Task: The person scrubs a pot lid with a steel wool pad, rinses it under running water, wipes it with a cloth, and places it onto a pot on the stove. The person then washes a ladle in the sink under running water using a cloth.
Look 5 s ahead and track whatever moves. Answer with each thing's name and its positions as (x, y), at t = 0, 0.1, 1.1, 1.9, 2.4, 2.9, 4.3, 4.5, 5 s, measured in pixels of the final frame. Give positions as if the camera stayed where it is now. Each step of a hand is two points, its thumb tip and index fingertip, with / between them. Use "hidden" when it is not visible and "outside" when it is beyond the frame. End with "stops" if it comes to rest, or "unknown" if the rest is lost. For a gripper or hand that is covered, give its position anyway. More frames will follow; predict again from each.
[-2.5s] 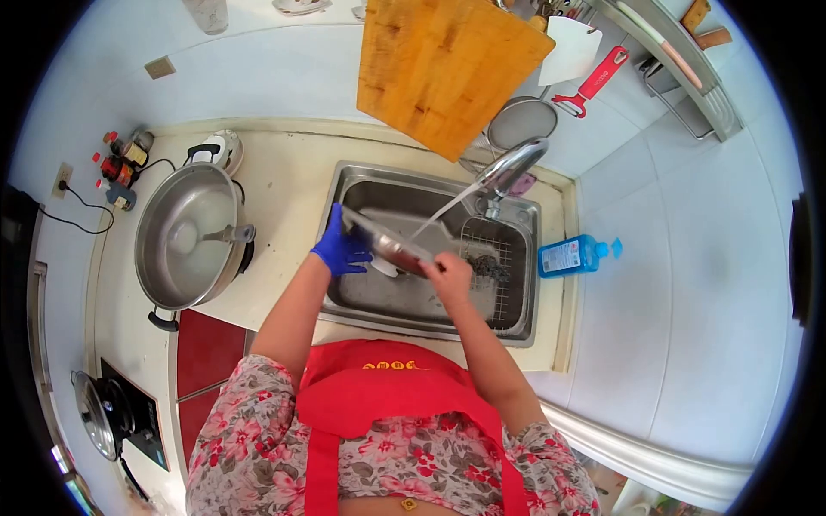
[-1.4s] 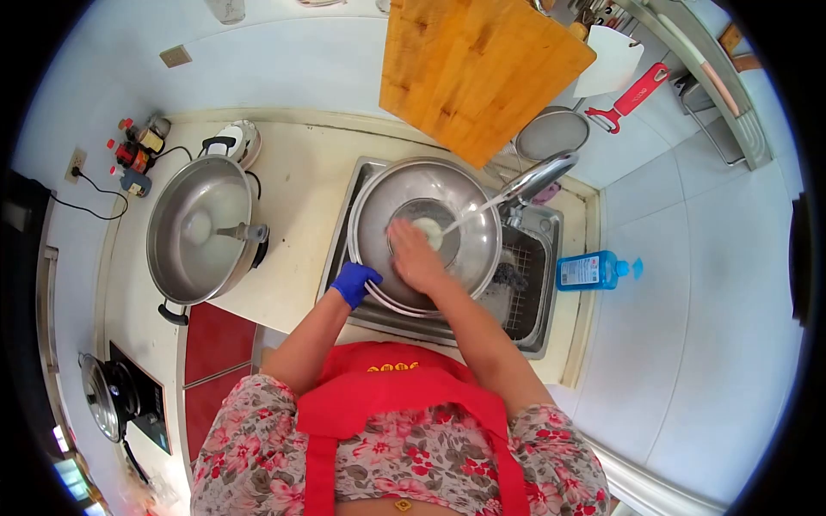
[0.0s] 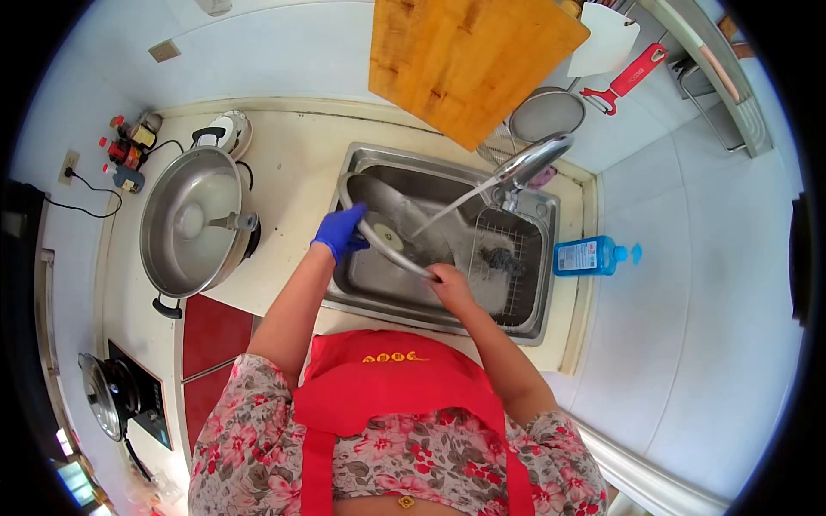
steel pot lid with white knob: (391, 232) (401, 227) (447, 234) (412, 233) (409, 238) (444, 228) (389, 218) (389, 226) (418, 266)
left hand: (363, 204)/(365, 211) (370, 197)/(374, 200) (375, 230)/(382, 229) (347, 203)/(368, 223) (360, 250)/(355, 246) (391, 245)/(391, 240) (354, 264)/(353, 257) (350, 264)/(351, 263) (367, 280)/(365, 282)
right hand: (425, 280)/(424, 266) (435, 251)/(436, 245) (509, 216)/(499, 222) (462, 241)/(463, 239) (469, 271)/(479, 253) (508, 246)/(513, 240) (449, 227)/(455, 229) (451, 222)/(462, 214) (442, 227)/(439, 206)

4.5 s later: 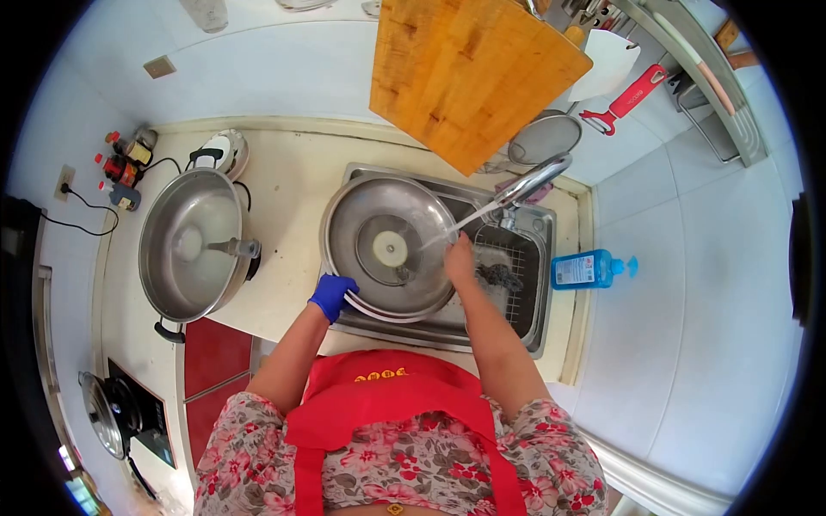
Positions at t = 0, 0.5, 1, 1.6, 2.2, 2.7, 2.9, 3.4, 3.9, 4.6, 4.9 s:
steel pot lid with white knob: (390, 248) (419, 287) (423, 285) (400, 258) (393, 221) (386, 240) (385, 265) (443, 260) (463, 242) (399, 230) (392, 237)
left hand: (353, 288)/(354, 286) (370, 303)/(368, 305) (374, 303)/(374, 306) (361, 286)/(360, 292) (360, 277)/(356, 276) (351, 272)/(348, 275) (345, 274)/(344, 285) (382, 264)/(385, 267) (419, 266)/(421, 265) (359, 271)/(356, 265) (334, 262)/(335, 258)
right hand: (451, 242)/(461, 234) (442, 248)/(439, 226) (385, 247)/(369, 237) (437, 252)/(433, 232) (407, 293)/(398, 274) (437, 261)/(447, 250) (438, 260)/(445, 251) (510, 258)/(517, 246) (508, 273)/(519, 272) (436, 275)/(439, 270) (433, 264)/(436, 258)

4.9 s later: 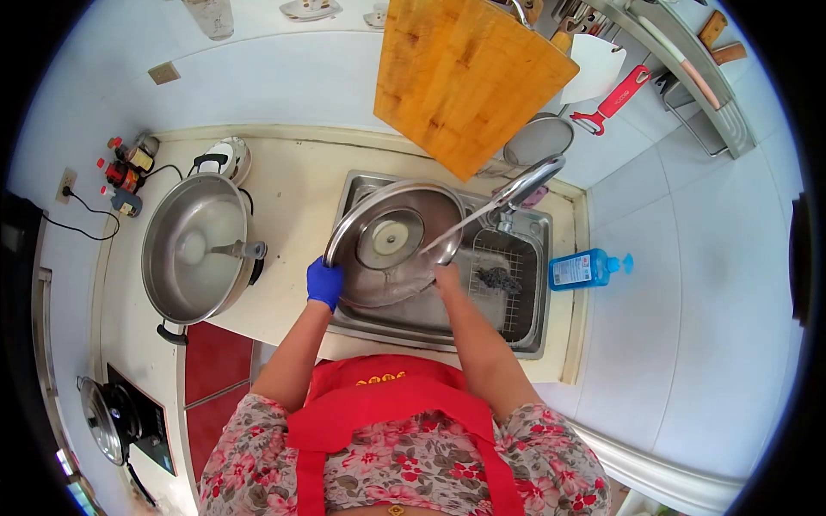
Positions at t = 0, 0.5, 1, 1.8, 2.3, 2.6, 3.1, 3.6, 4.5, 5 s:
steel pot lid with white knob: (392, 241) (408, 253) (436, 255) (432, 262) (410, 247) (430, 247) (425, 267) (435, 272) (408, 226) (419, 253)
left hand: (337, 264)/(337, 261) (352, 258)/(366, 236) (395, 277)/(409, 249) (366, 264)/(372, 252) (345, 269)/(349, 260) (352, 272)/(358, 262) (362, 268)/(367, 260) (363, 266)/(367, 257) (347, 272)/(351, 264) (364, 253)/(365, 246)
right hand: (433, 268)/(436, 262) (461, 239)/(467, 230) (478, 234)/(469, 230) (483, 244)/(478, 243) (456, 215)/(451, 214) (492, 225)/(489, 224) (469, 244)/(463, 244) (475, 263)/(466, 254) (438, 201)/(431, 199) (452, 244)/(445, 241)

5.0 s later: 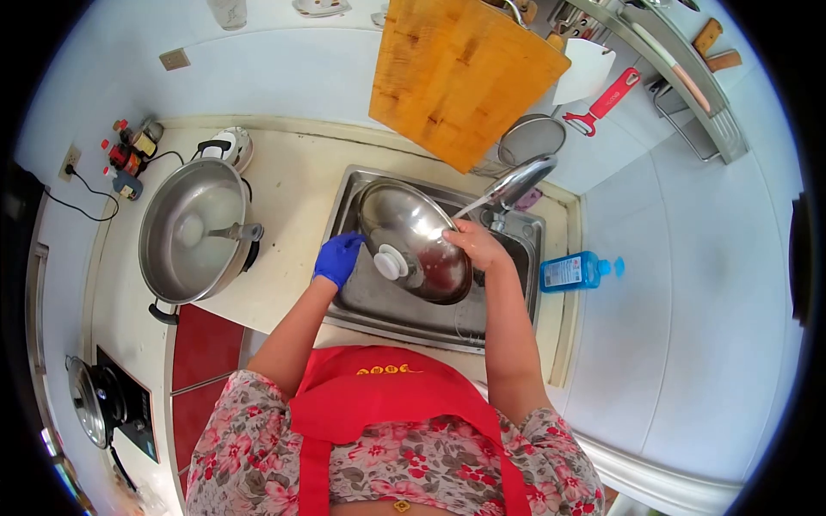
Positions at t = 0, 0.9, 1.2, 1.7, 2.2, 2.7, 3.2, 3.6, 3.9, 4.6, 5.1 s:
steel pot lid with white knob: (412, 244) (394, 266) (389, 255) (412, 263) (379, 257) (386, 242) (402, 233) (404, 234) (406, 239) (411, 251) (415, 271)
left hand: (358, 242)/(359, 236) (343, 256)/(347, 254) (340, 272)/(341, 259) (357, 280)/(358, 276) (335, 255)/(337, 252) (346, 246)/(347, 222) (339, 253)/(356, 221) (335, 256)/(353, 221) (333, 262)/(355, 224) (338, 271)/(366, 236) (368, 285)/(398, 269)
right hand: (444, 235)/(437, 233) (412, 314)/(409, 303) (431, 308)/(438, 286) (477, 265)/(480, 261) (505, 250)/(504, 251) (514, 232)/(518, 236) (499, 263)/(499, 258) (494, 280)/(496, 274) (492, 280)/(494, 275) (477, 270)/(480, 264) (488, 261)/(478, 259)

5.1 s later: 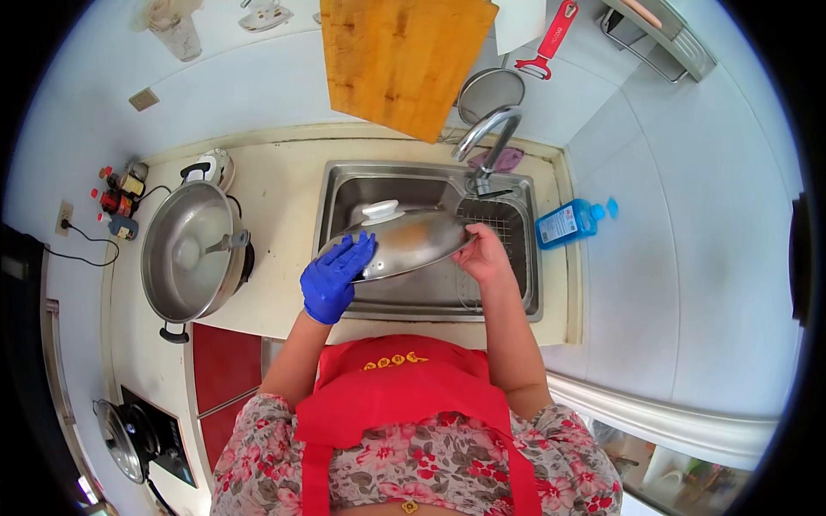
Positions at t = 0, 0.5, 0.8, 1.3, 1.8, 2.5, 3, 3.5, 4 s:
steel pot lid with white knob: (396, 243) (397, 244) (388, 236) (388, 209) (371, 210) (321, 210) (301, 206) (190, 242) (189, 253)
pink cloth: (499, 159) (499, 159) (499, 159) (509, 156) (526, 168) (477, 248) (456, 244) (439, 257) (433, 253)
left hand: (351, 263)/(375, 240) (329, 253)/(334, 242) (313, 241)/(333, 239) (313, 218)/(332, 215) (300, 224)/(317, 219) (242, 252)/(262, 235) (219, 257)/(237, 236) (165, 305)/(170, 286) (177, 315)/(184, 302)
right hand: (471, 221)/(461, 222) (474, 246)/(464, 242) (494, 231)/(484, 242) (503, 157)/(510, 150) (532, 162)/(528, 158) (480, 225)/(478, 228) (462, 216)/(460, 223) (442, 231)/(440, 235) (439, 225)/(436, 229)

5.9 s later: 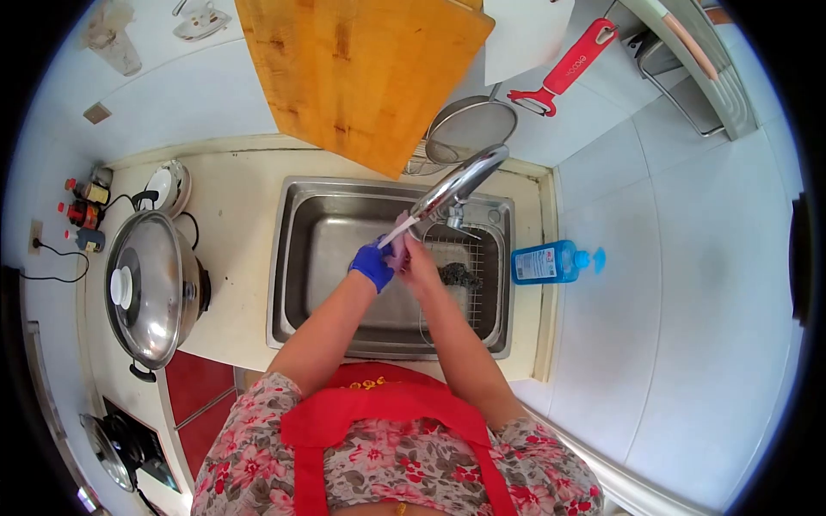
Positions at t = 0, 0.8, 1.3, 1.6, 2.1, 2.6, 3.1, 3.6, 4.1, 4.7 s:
pink cloth: (398, 250) (387, 252) (380, 252) (380, 267) (375, 259) (373, 260) (365, 262) (356, 263) (371, 304) hidden
left hand: (394, 239)/(401, 240) (372, 243)/(386, 240) (369, 236)/(383, 235) (366, 244)/(380, 244) (359, 246)/(380, 254) (368, 259)/(369, 257) (374, 270)/(369, 266) (369, 266)/(382, 269) (383, 311)/(375, 321) (385, 294)/(384, 292)
right hand: (405, 242)/(412, 229) (368, 248)/(377, 228) (456, 227)/(446, 230) (464, 215)/(454, 222) (366, 267)/(368, 251) (366, 266)/(371, 258) (378, 256)/(370, 266) (375, 269)/(373, 257) (371, 300)/(356, 275) (366, 262)/(356, 266)

